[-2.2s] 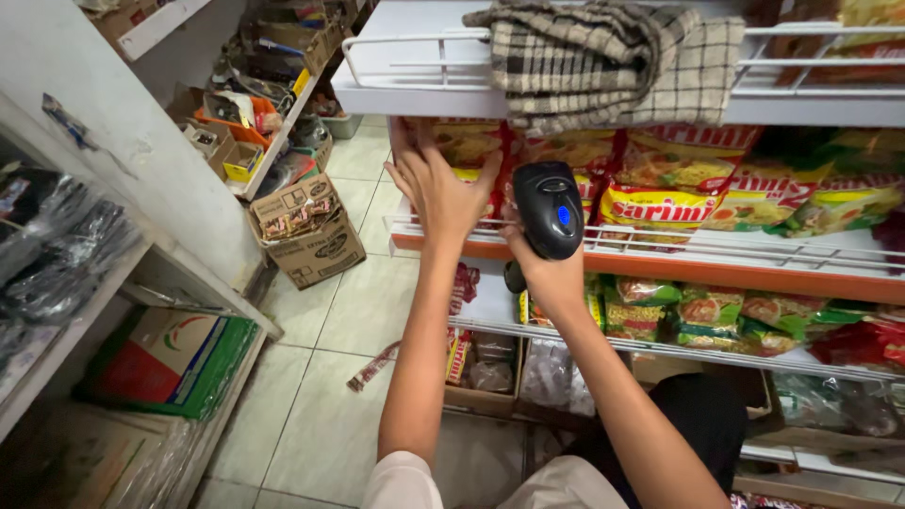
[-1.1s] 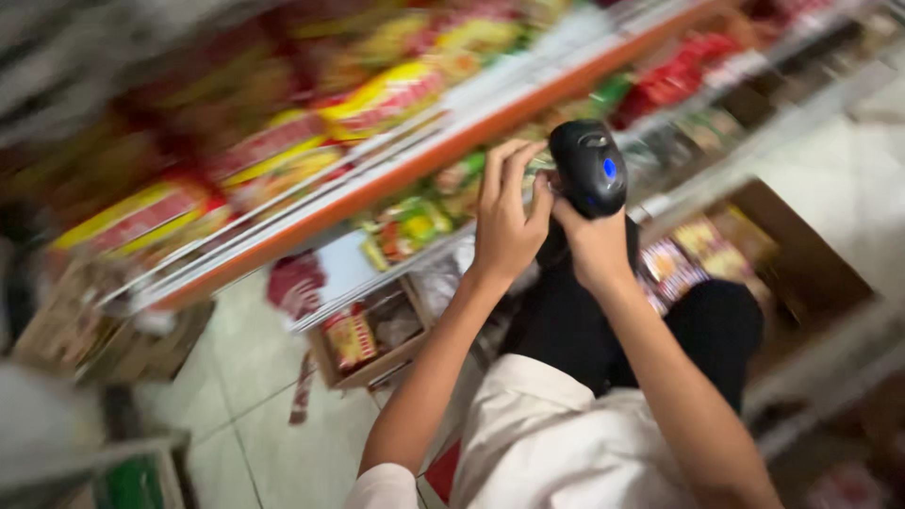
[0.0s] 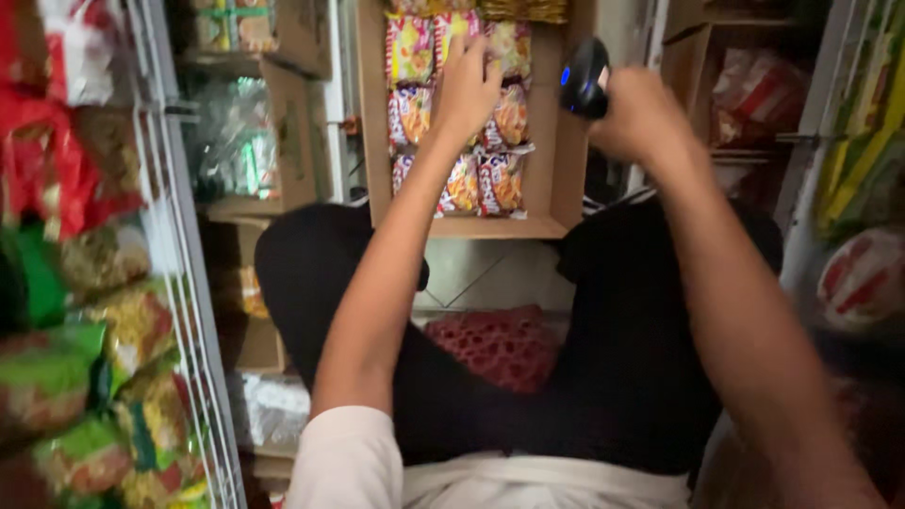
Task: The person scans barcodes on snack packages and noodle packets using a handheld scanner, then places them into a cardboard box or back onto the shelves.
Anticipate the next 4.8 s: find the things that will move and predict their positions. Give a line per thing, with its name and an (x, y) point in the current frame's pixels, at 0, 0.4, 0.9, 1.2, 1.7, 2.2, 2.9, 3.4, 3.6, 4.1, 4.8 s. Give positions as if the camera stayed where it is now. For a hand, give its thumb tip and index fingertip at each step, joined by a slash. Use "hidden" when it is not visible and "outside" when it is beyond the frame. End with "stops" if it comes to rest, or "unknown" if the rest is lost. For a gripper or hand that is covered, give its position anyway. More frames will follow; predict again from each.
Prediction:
black handheld barcode scanner: (584, 81) (573, 85) (584, 100) (577, 96) (612, 39) (577, 109) (547, 176) (520, 210) (541, 196) (541, 263) (262, 214)
pink and yellow Sarimi noodle packet: (511, 49) (511, 49) (515, 29) (516, 32) (539, 80) (492, 166) (455, 179) (442, 165) (446, 170) (474, 212) (143, 291)
left hand: (494, 62)/(492, 52) (526, 64)/(514, 51) (515, 73)/(512, 52) (514, 69)/(511, 56) (528, 80)/(526, 66) (406, 147)/(413, 134) (470, 216)/(384, 147) (460, 199)/(375, 139) (464, 196)/(361, 151) (453, 308)/(392, 222) (162, 504)/outside
right hand: (602, 128)/(605, 104) (590, 131)/(601, 90) (582, 139)/(610, 110) (589, 139)/(601, 105) (607, 91)/(620, 65) (544, 143)/(548, 99) (515, 211)/(518, 204) (498, 242)/(499, 233) (515, 222)/(522, 217) (519, 209)/(502, 227) (187, 255)/(181, 211)

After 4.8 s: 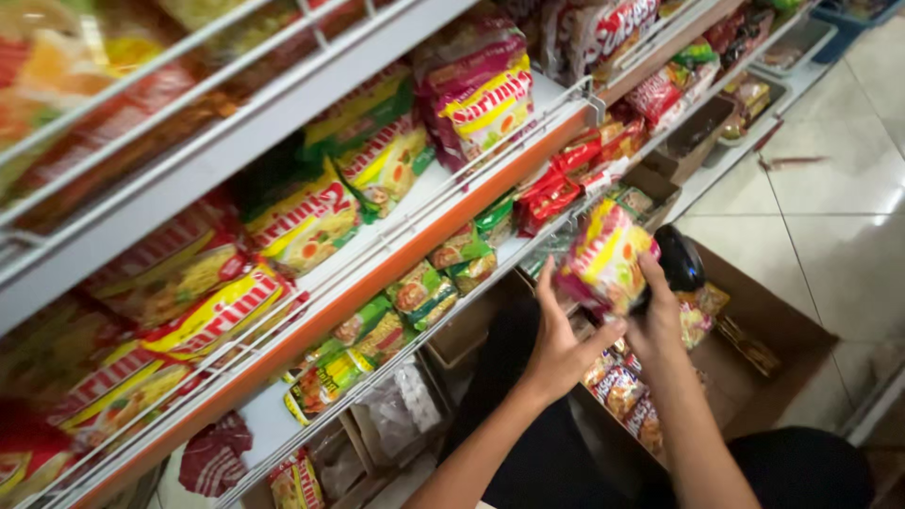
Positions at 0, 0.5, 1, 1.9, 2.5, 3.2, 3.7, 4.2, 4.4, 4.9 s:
black handheld barcode scanner: (676, 262) (610, 109) (549, 70) (550, 68) (646, 165) (818, 354) (772, 344) (758, 352) (755, 356) (755, 360)
pink and yellow Sarimi noodle packet: (605, 259) (511, 92) (472, 95) (490, 79) (466, 50) hidden hidden hidden hidden hidden
pink and yellow Sarimi noodle packet: (692, 322) (692, 322) (692, 322) (692, 322) (692, 322) (692, 322) (692, 322) (692, 322) (684, 273) (684, 280)
left hand: (610, 323)/(549, 262) (504, 136)/(437, 64) (480, 120)/(431, 82) (484, 122)/(474, 67) (564, 153)/(566, 109) (690, 333)/(693, 323) (683, 323)/(683, 314) (697, 297)/(688, 274) (689, 292)/(675, 272) (698, 299)/(675, 270)
right hand: (643, 257)/(626, 243) (547, 135)/(569, 110) (502, 103)/(517, 96) (514, 99)/(522, 92) (609, 191)/(617, 185) (807, 383)/(813, 369) (769, 370)/(781, 357) (755, 377)/(775, 363) (753, 383)/(772, 370) (749, 383)/(772, 373)

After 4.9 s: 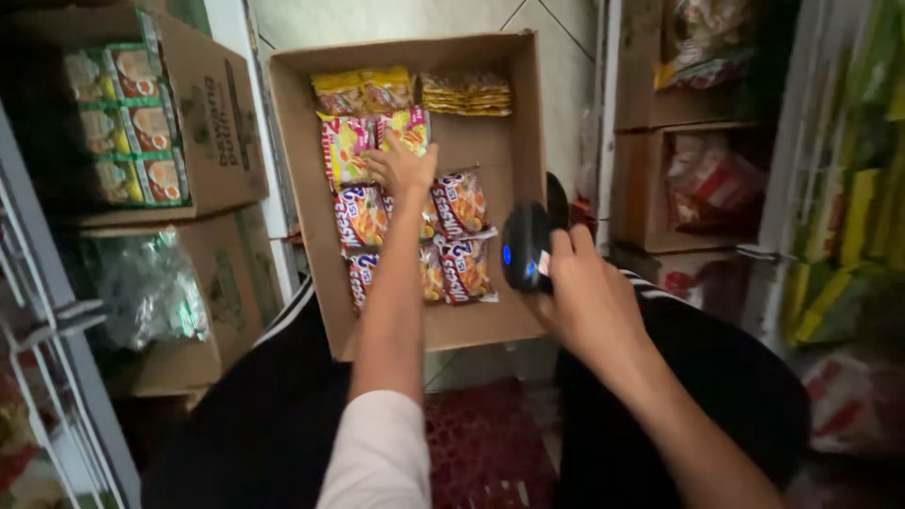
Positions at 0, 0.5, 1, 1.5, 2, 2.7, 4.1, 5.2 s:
black handheld barcode scanner: (527, 247) (530, 207) (549, 339) (465, 337) (446, 418) (497, 379) outside hidden
pink and yellow Sarimi noodle packet: (403, 134) (453, 232) (437, 335) (384, 301) (357, 288) (397, 319) outside hidden
left hand: (436, 147)/(383, 128) (407, 251)/(460, 251) (343, 419)/(406, 348) (362, 356)/(339, 305) (322, 337)/(301, 297) (401, 441)/(314, 390) outside unknown
right hand: (540, 294)/(559, 252) (508, 248)/(516, 235) (492, 386)/(506, 335) (443, 393)/(451, 362) (430, 481)/(442, 441) (455, 340)/(449, 355) outside unknown

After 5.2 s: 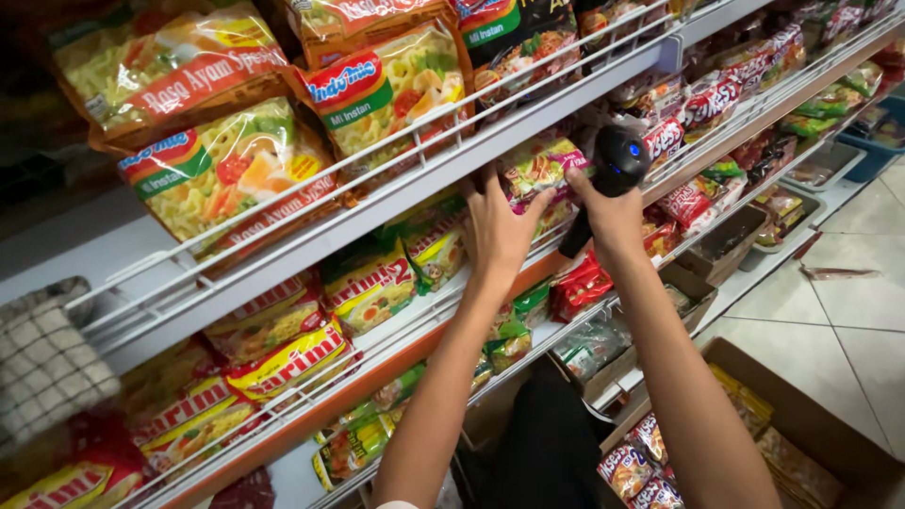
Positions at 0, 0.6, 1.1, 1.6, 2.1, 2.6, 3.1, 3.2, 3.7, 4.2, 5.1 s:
black handheld barcode scanner: (615, 165) (615, 142) (599, 150) (594, 178) (613, 208) (611, 194) (606, 186) (605, 187) (608, 184) (682, 295) (811, 458)
pink and yellow Sarimi noodle packet: (544, 170) (551, 141) (532, 154) (538, 148) (532, 148) (533, 147) (531, 149) (531, 146) (533, 144) (506, 136) hidden
left hand: (553, 196)/(491, 159) (531, 177)/(514, 148) (510, 139)/(496, 123) (530, 183)/(526, 151) (549, 194)/(541, 153) (553, 174)/(529, 130) (555, 184)/(541, 140) (559, 184)/(544, 133) (558, 189)/(546, 137) (635, 274)/(638, 250) (729, 444)/(726, 425)
right hand: (571, 176)/(586, 173) (571, 150)/(592, 139) (572, 152)/(571, 145) (561, 184)/(563, 176) (573, 215)/(583, 217) (571, 208)/(571, 199) (569, 202)/(572, 192) (567, 203)/(570, 193) (567, 200)/(568, 186) (667, 325)/(678, 293) (817, 498)/(836, 472)

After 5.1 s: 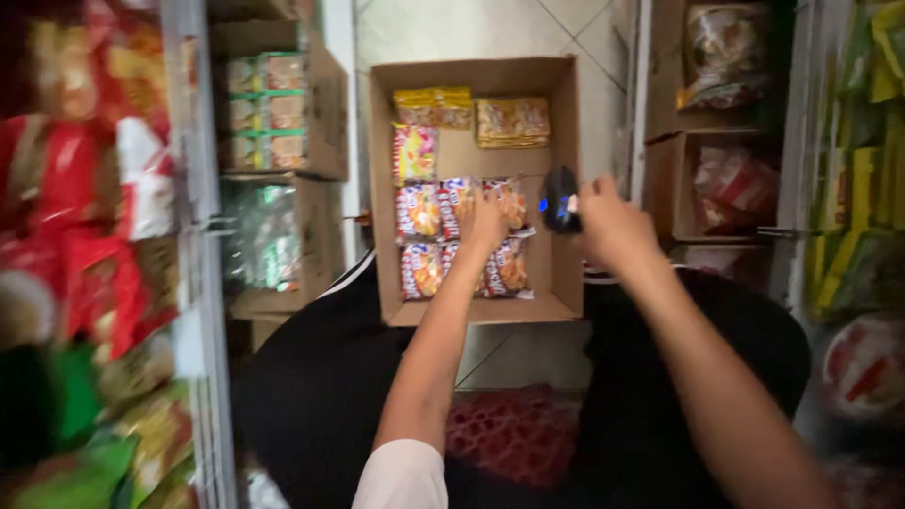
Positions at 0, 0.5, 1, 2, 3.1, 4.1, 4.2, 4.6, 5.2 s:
black handheld barcode scanner: (560, 201) (561, 206) (553, 213) (573, 234) (513, 281) (507, 266) (499, 273) (549, 244) (513, 256)
white and tan Sukses's noodle packet: (508, 204) (507, 176) (508, 170) (465, 265) (434, 266) (414, 255) (406, 253) (446, 252) (448, 248)
left hand: (501, 210)/(490, 189) (530, 185)/(510, 155) (536, 183)/(505, 146) (412, 311)/(452, 274) (409, 310)/(433, 262) (425, 313)/(399, 250) (425, 307)/(373, 247) (458, 308)/(378, 244) (465, 328)/(398, 241)
right hand: (581, 244)/(587, 198) (569, 237)/(584, 209) (576, 245)/(579, 212) (524, 265)/(531, 228) (478, 316)/(479, 294) (476, 312)/(482, 278) (473, 319)/(473, 302) (499, 280)/(504, 250) (480, 289)/(488, 274)

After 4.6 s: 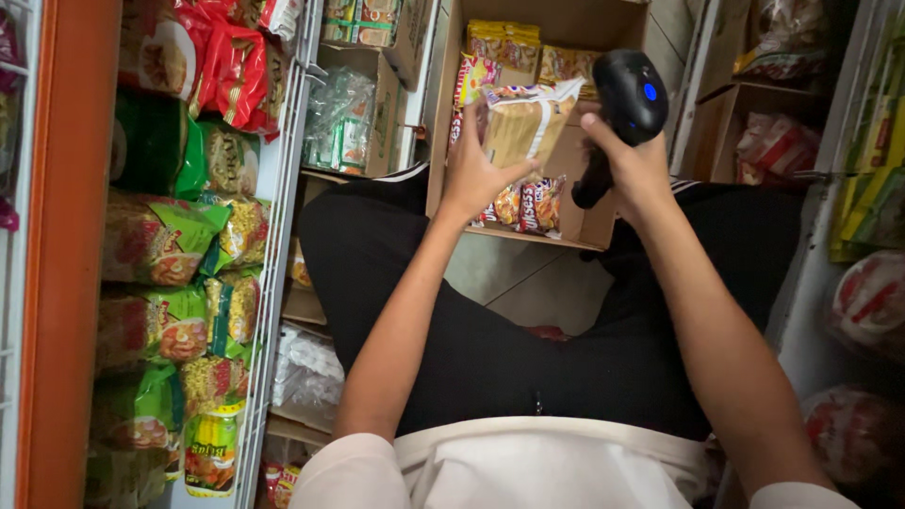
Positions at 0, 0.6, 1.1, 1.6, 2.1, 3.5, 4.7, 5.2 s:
black handheld barcode scanner: (628, 99) (589, 122) (587, 126) (573, 130) (646, 87) (581, 113) (553, 146) (595, 136)
white and tan Sukses's noodle packet: (526, 127) (525, 130) (531, 103) (519, 111) (547, 139) (513, 89) (501, 94) (536, 170)
left hand: (537, 161)/(483, 99) (537, 180)/(497, 102) (518, 140)/(488, 122) (500, 120)/(486, 131) (500, 132)/(494, 126) (462, 117)/(452, 129) (470, 124)/(463, 134) (497, 267)/(490, 254)
right hand: (584, 123)/(588, 107) (557, 147)/(564, 139) (558, 140)/(563, 132) (540, 157)/(545, 150) (611, 100)/(610, 97) (558, 150)/(564, 142) (538, 178)/(541, 175) (596, 121)/(548, 124)

